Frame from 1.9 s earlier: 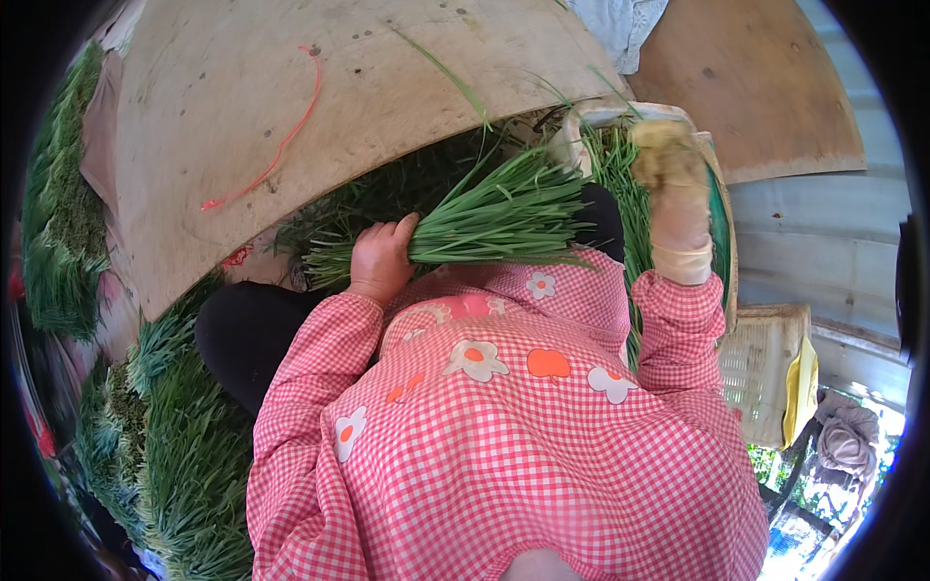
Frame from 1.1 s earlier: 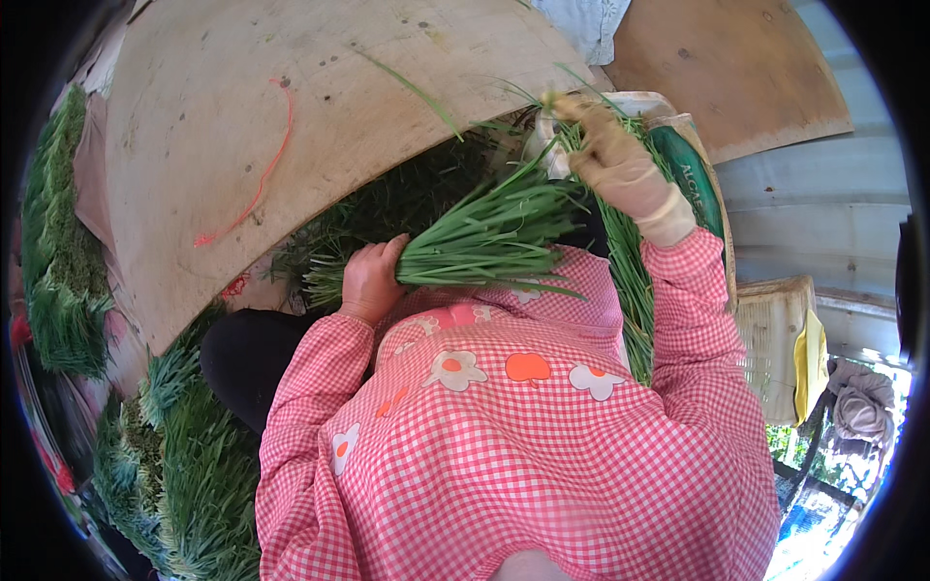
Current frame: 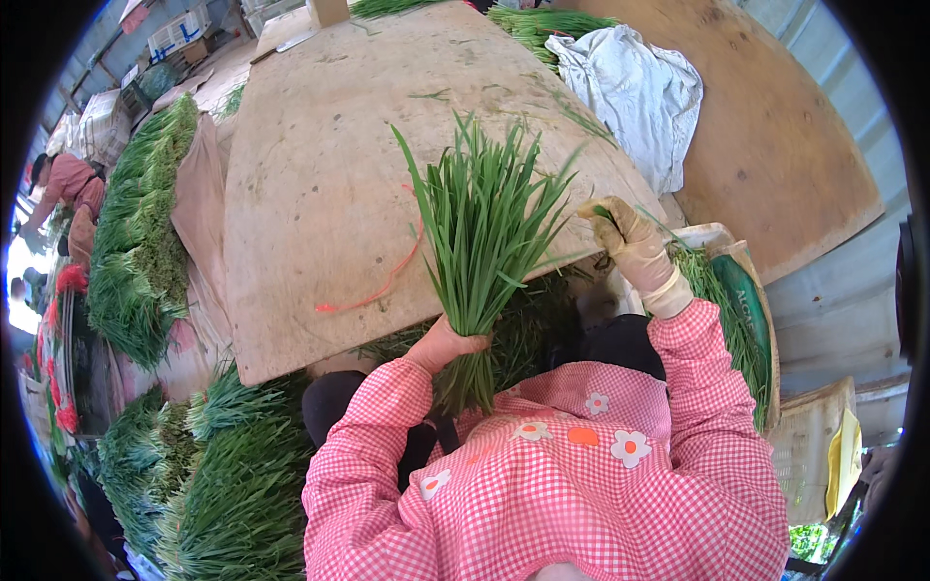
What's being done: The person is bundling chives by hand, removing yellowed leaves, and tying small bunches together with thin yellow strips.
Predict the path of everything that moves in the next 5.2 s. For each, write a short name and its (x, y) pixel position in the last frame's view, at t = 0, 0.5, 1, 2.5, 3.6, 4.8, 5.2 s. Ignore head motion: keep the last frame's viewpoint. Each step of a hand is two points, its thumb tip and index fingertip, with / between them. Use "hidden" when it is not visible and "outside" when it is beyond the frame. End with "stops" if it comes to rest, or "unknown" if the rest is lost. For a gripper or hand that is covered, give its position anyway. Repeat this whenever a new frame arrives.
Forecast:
small bunch of green chives: (472, 264) (500, 267) (489, 268) (518, 278) (475, 258) (393, 277) (384, 273)
left hand: (489, 343)/(495, 314) (502, 353)/(506, 326) (500, 345)/(502, 318) (506, 359)/(511, 336) (491, 328)/(492, 304) (404, 266)/(409, 247) (393, 257)/(401, 255)
right hand: (594, 222)/(587, 214) (534, 240)/(541, 231) (556, 225)/(554, 186) (587, 174)/(587, 164) (633, 199)/(613, 210) (500, 338)/(489, 338) (541, 303)/(535, 295)

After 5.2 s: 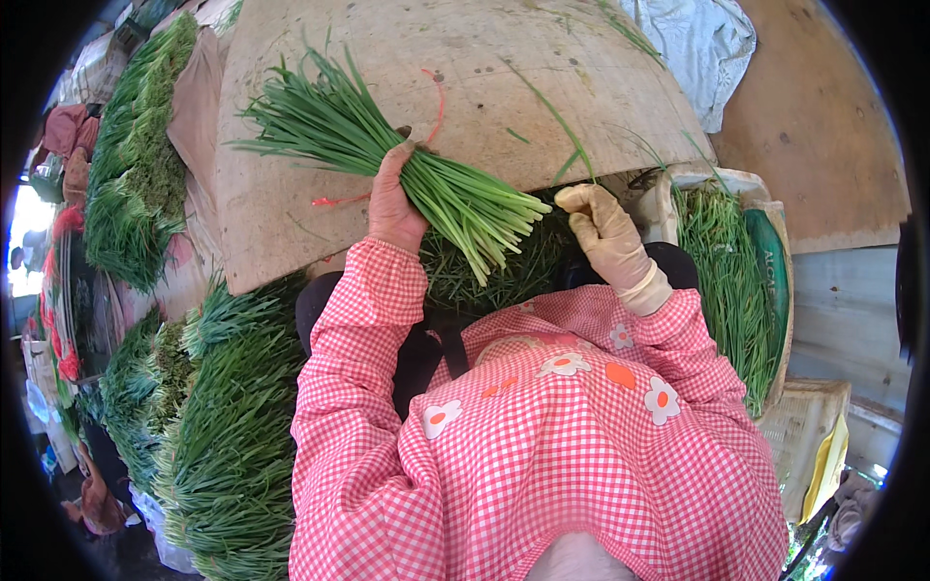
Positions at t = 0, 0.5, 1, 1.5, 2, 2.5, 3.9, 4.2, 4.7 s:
small bunch of green chives: (392, 160) (415, 145) (358, 140) (331, 130) (350, 131) (344, 111) stops
red plastic string: (360, 196) (360, 196) (360, 196) (360, 196) (360, 196) (400, 117) (399, 122) (420, 109) (420, 109)
left hand: (404, 144)/(413, 143) (455, 156)/(453, 148) (374, 132)/(358, 131) (340, 116)/(299, 110) (316, 187)/(309, 165) (314, 189)/(312, 182) (290, 178)/(286, 173) (279, 183)/(279, 169) (446, 162)/(457, 141)
right hand: (573, 212)/(567, 202) (556, 225)/(545, 200) (425, 215)/(434, 176) (358, 188)/(376, 175) (409, 178)/(427, 173) (424, 180)/(437, 169) (418, 121)/(425, 114) (426, 156)/(423, 139) (726, 290)/(734, 268)

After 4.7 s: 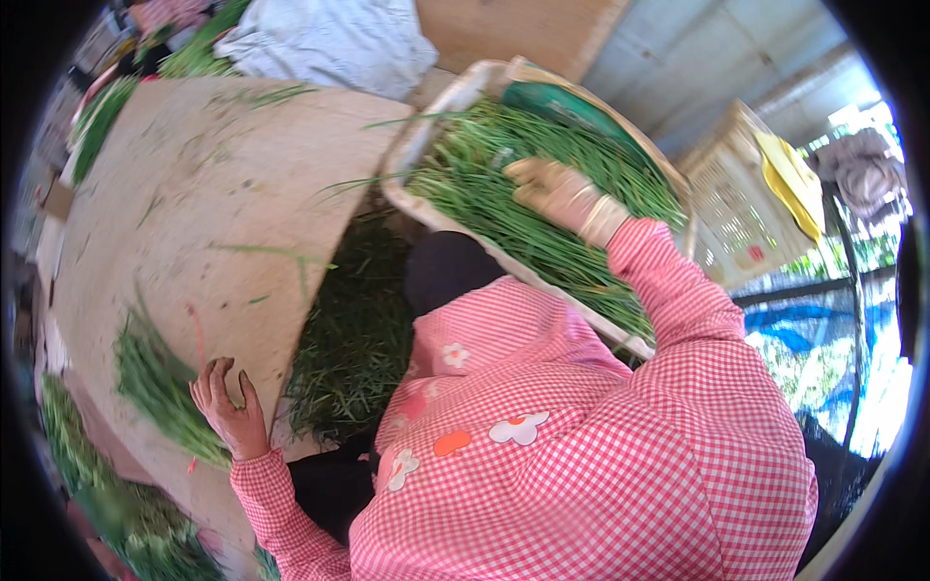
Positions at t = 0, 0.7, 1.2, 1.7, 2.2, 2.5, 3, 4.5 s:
large bunch of chives with yellowed leaves: (538, 203) (567, 220) (566, 216) (580, 207) (551, 230) (556, 234) (557, 233) (436, 144)
left hand: (238, 377)/(227, 361) (316, 304)/(316, 287) (342, 298)/(343, 276) (562, 252)/(564, 252) (573, 279)/(573, 282) (568, 280)/(570, 282) (570, 273)/(570, 279) (454, 272)/(447, 245)
right hand: (522, 197)/(512, 172) (639, 274)/(660, 247) (643, 283)/(653, 256) (652, 264)/(666, 251) (566, 327)/(576, 311) (632, 262)/(637, 259) (574, 300)/(593, 272) (485, 293)/(466, 252)

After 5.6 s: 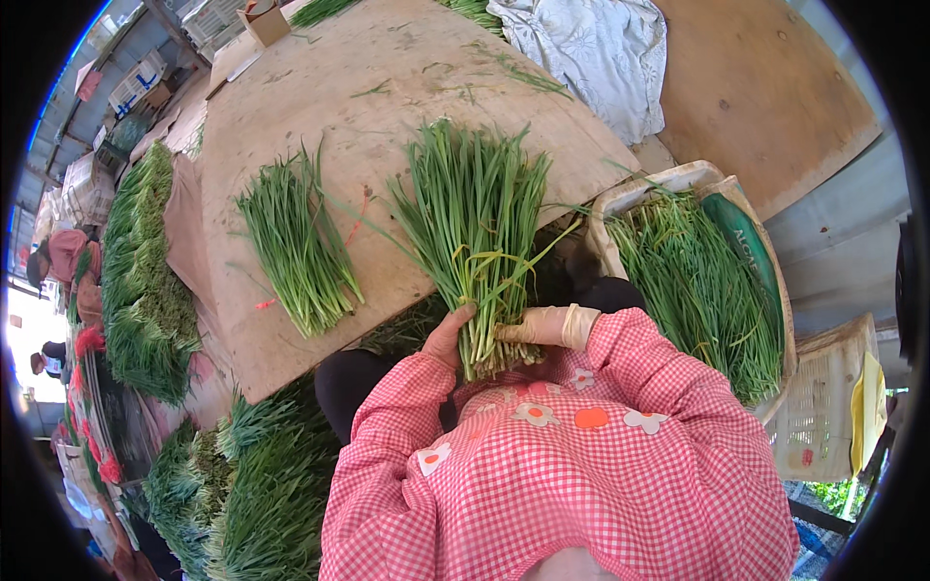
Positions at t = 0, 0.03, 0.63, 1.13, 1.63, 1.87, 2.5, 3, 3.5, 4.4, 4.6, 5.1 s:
large bunch of chives with yellowed leaves: (480, 244) (481, 243) (479, 242) (459, 197) (415, 53) (435, 94) (448, 90) (451, 106) (429, 117) (409, 88) (430, 92) (361, 167)
left hand: (469, 305)/(491, 299) (470, 304)/(491, 299) (468, 320)/(491, 300) (480, 306)/(473, 260) (441, 167)/(418, 105) (464, 139)/(411, 74) (458, 70)/(435, 41) (452, 64)/(431, 43) (425, 53)/(408, 41) (402, 73)/(404, 54) (461, 97)/(436, 50) (319, 90)/(315, 86)
right hand: (492, 337)/(492, 340) (493, 337)/(493, 342) (533, 232)/(512, 254) (465, 237)/(458, 197) (416, 145)/(412, 71) (438, 150)/(418, 93) outside unknown

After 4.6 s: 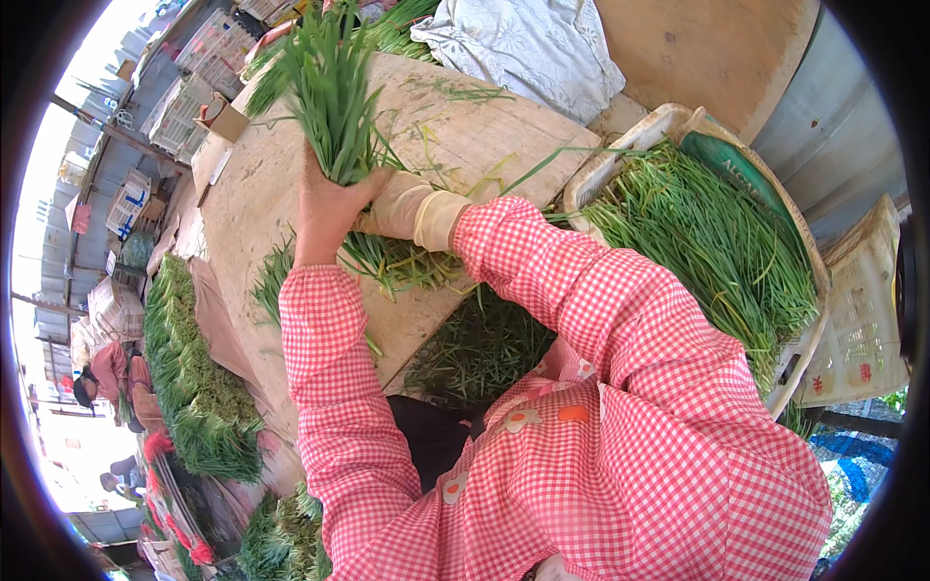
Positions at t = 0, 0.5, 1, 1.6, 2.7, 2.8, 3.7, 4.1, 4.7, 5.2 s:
large bunch of chives with yellowed leaves: (353, 167) (321, 258) (272, 338) (364, 339) (366, 319) (369, 321) (372, 315) (385, 318) (409, 321) (408, 319)
left hand: (375, 164)/(339, 131) (254, 220)/(252, 215) (124, 339)/(132, 333) (245, 317)/(255, 313) (274, 344)/(282, 321) (279, 338)/(285, 319) (284, 374)/(292, 351) (304, 361)/(311, 336) (313, 356)/(321, 333) (316, 356)/(322, 338)
right hand: (346, 232)/(358, 179) (490, 291)/(488, 278) (549, 350)/(543, 328) (482, 298)/(469, 334) (460, 304)/(493, 292) (483, 316)/(503, 303) (544, 194)/(545, 205) (483, 404)/(481, 402) (500, 288)/(484, 286) (537, 286)/(528, 262)

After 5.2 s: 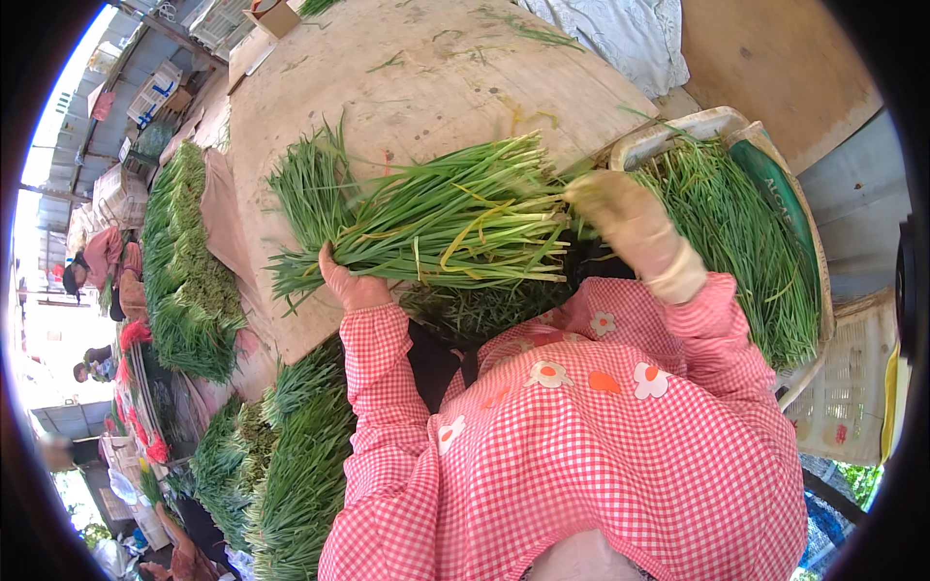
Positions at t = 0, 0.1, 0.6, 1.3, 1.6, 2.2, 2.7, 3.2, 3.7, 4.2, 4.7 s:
large bunch of chives with yellowed leaves: (433, 225) (431, 227) (433, 244) (430, 213) (426, 218) (429, 229) (404, 231) (347, 235) (360, 234) (380, 250) (378, 180)
left hand: (326, 240)/(338, 223) (328, 238)/(340, 222) (329, 241)/(342, 223) (325, 245)/(338, 224) (318, 249)/(329, 228) (314, 236)/(326, 218) (272, 213)/(290, 207) (201, 200)/(211, 202) (232, 170)/(243, 165) (226, 193)/(246, 183) (244, 168)/(260, 155)
right hand: (582, 218)/(580, 192) (529, 221)/(550, 197) (561, 234)/(551, 251) (487, 255)/(465, 266) (579, 268)/(555, 279) (508, 228)/(489, 208) (528, 283)/(504, 240) (583, 272)/(581, 247) (513, 290)/(483, 243) (618, 296)/(612, 301) (562, 261)/(558, 231)

